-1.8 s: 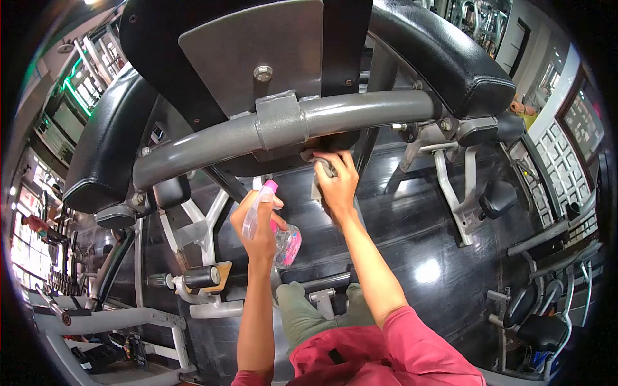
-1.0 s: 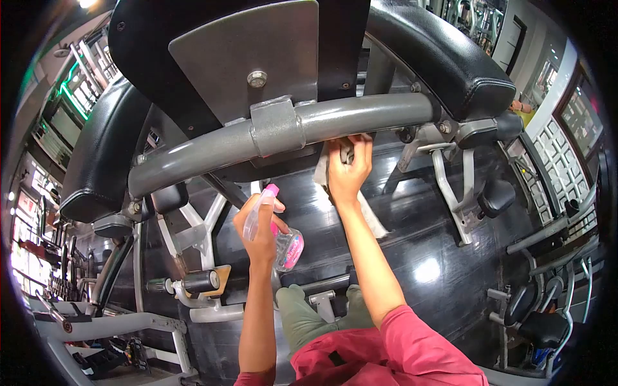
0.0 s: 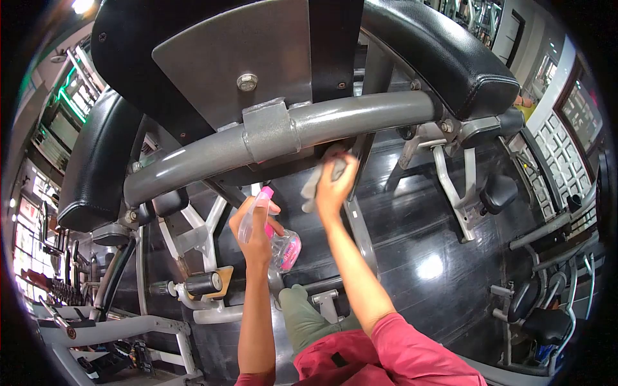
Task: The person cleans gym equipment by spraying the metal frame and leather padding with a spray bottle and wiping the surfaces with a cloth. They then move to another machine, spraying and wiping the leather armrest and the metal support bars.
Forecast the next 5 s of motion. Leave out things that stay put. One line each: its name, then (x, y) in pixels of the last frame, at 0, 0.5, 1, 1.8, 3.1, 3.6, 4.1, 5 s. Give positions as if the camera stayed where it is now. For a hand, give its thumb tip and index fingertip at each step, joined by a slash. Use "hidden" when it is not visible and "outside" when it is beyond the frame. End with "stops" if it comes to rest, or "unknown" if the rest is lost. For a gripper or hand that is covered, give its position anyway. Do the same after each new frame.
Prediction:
clear spray bottle with pink nozzle: (275, 237) (260, 239) (262, 241) (253, 246) (234, 252) (220, 257) (215, 261) (226, 258)
grey cleaning cloth: (318, 181) (307, 171) (297, 190) (289, 201) (252, 191) (229, 189) (234, 188) (281, 189)
left hand: (258, 201)/(275, 210) (234, 201)/(254, 213) (236, 204)/(257, 214) (227, 211)/(248, 220) (212, 220)/(231, 227) (195, 227)/(216, 231) (186, 231)/(210, 236) (200, 227)/(222, 233)
right hand: (328, 162)/(336, 155) (299, 159)/(304, 150) (297, 167)/(301, 157) (288, 187)/(290, 180) (254, 164)/(263, 158) (223, 182)/(226, 170) (228, 185)/(226, 174) (274, 185)/(273, 175)

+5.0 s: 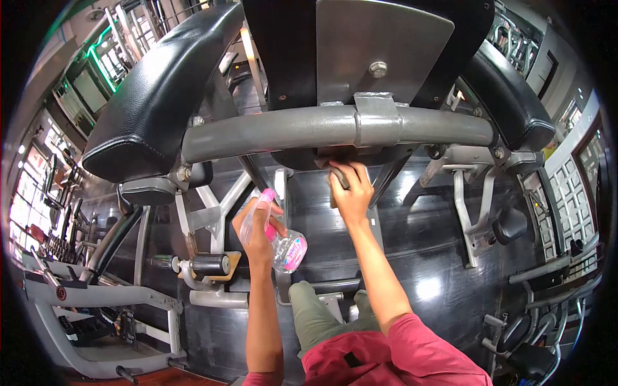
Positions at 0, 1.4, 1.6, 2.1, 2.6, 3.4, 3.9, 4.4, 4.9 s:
clear spray bottle with pink nozzle: (280, 239) (292, 235) (297, 233) (280, 237) (235, 209) (232, 206) (242, 213) (227, 242) (208, 243)
grey cleaning cloth: (338, 180) (336, 199) (378, 184) (360, 122) (347, 126) (395, 190) (410, 196) (401, 182) (262, 145)
left hand: (260, 201)/(277, 213) (271, 195)/(289, 206) (272, 186)/(294, 196) (265, 154)/(285, 167) (233, 122)/(247, 116) (240, 126)/(254, 138) (242, 137)/(256, 155) (202, 171)/(225, 178) (187, 176)/(213, 186)
right hand: (331, 175)/(333, 165) (341, 177)/(346, 169) (376, 187)/(381, 173) (373, 133)/(370, 115) (353, 126)/(353, 112) (298, 177)/(275, 161) (316, 169)/(301, 158) (310, 164)/(294, 158) (275, 157)/(268, 136)

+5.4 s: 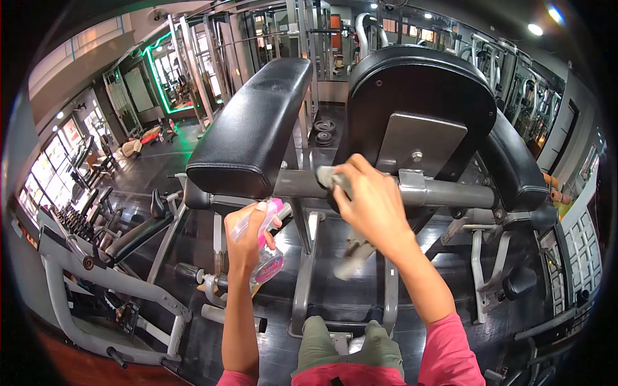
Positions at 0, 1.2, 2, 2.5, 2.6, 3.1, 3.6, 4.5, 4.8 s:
clear spray bottle with pink nozzle: (267, 253) (267, 256) (261, 264) (245, 278) (241, 281) (225, 283) (223, 277) (221, 284) (225, 283)
grey cleaning cloth: (337, 183) (398, 238) (399, 231) (301, 214) (295, 226) (217, 211) (214, 208) (284, 233) (280, 239)
left hand: (261, 205)/(277, 218) (254, 200)/(278, 213) (248, 215)/(271, 228) (215, 231)/(240, 243) (211, 233)/(234, 245) (196, 238)/(220, 247) stops
right hand: (339, 189)/(342, 178) (337, 211)/(326, 206) (325, 208)/(316, 203) (306, 224)/(297, 209) (297, 234)/(287, 219) (231, 222)/(222, 214) (232, 220)/(218, 208) (279, 228)/(281, 215) (280, 214)/(284, 203)

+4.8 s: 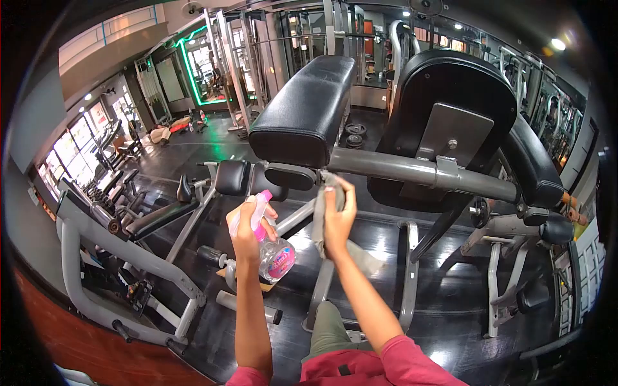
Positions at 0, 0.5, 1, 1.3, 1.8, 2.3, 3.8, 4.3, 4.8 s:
clear spray bottle with pink nozzle: (270, 246) (255, 252) (250, 252) (268, 233) (274, 220) (262, 229) (244, 236) (244, 234) (284, 253)
grey cleaning cloth: (325, 212) (285, 227) (304, 236) (336, 214) (309, 154) (294, 165) (318, 211) (346, 222) (385, 241)
left hand: (247, 198)/(269, 210) (221, 203)/(248, 215) (215, 206)/(241, 217) (246, 184)/(268, 194) (255, 166)/(277, 173) (235, 176)/(260, 189) (218, 190)/(243, 200) (219, 189)/(243, 200) (267, 210)/(292, 218)
right hand: (329, 188)/(332, 180) (291, 194)/(285, 193) (309, 200)/(296, 194) (337, 197)/(340, 184) (317, 168)/(308, 151) (305, 176)/(295, 166) (265, 152)/(257, 145) (279, 156)/(268, 149) (354, 176)/(345, 163)

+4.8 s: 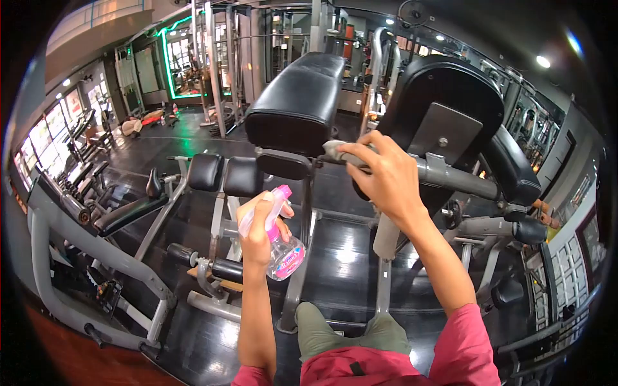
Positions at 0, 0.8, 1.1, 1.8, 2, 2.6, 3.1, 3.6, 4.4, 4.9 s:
clear spray bottle with pink nozzle: (280, 243) (472, 274) (497, 304) (498, 358) (504, 353) (527, 315) (520, 290) (527, 288) (543, 242) (535, 228)
grey cleaning cloth: (384, 230) (491, 295) (496, 338) outside outside (530, 337) (526, 290) (521, 270) (532, 214) (529, 184)
left hand: (264, 196)/(288, 206) (485, 254)/(478, 266) (508, 292)/(500, 302) (506, 361)/(497, 365) (512, 356)/(504, 359) (534, 314)/(529, 319) (522, 278)/(519, 285) (527, 275)/(521, 279) (549, 219)/(540, 221) (539, 212)/(532, 213)
right hand: (353, 166)/(346, 152) (494, 285)/(491, 277) (501, 328)/(498, 324) outside outside (533, 332)/(532, 330) (526, 288)/(524, 283) (521, 264)/(515, 263) (534, 208)/(530, 201) (526, 190)/(534, 177)

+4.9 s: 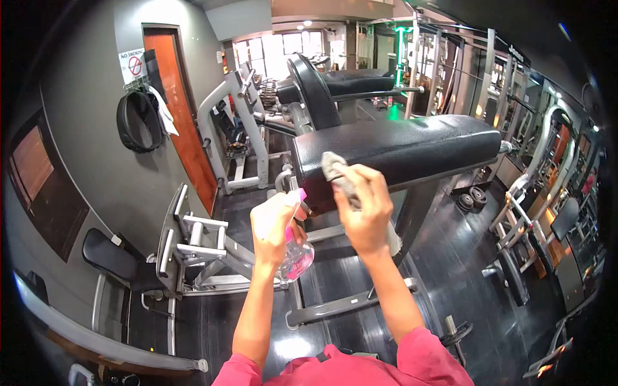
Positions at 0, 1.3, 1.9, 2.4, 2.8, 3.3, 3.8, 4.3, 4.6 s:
clear spray bottle with pink nozzle: (295, 248) (276, 242) (292, 235) (292, 228) (309, 232) (323, 239) (352, 237) (346, 231) (340, 233)
grey cleaning cloth: (342, 181) (334, 214) (368, 209) (378, 204) (368, 195) (373, 202) (415, 180) (423, 170) (378, 195)
left hand: (290, 203)/(303, 212) (266, 203)/(286, 204) (285, 195)/(302, 202) (270, 184)/(295, 190) (295, 192)/(312, 203) (312, 201)/(321, 213) (349, 193)/(358, 189) (318, 199)/(345, 188) (320, 186)/(346, 196)
right hand: (337, 189)/(341, 166) (336, 206)/(338, 191) (377, 183)/(384, 171) (384, 181)/(391, 167) (365, 200)/(369, 187) (372, 196)/(378, 180) (408, 177)/(416, 163) (414, 169)/(422, 154) (377, 197)/(380, 180)

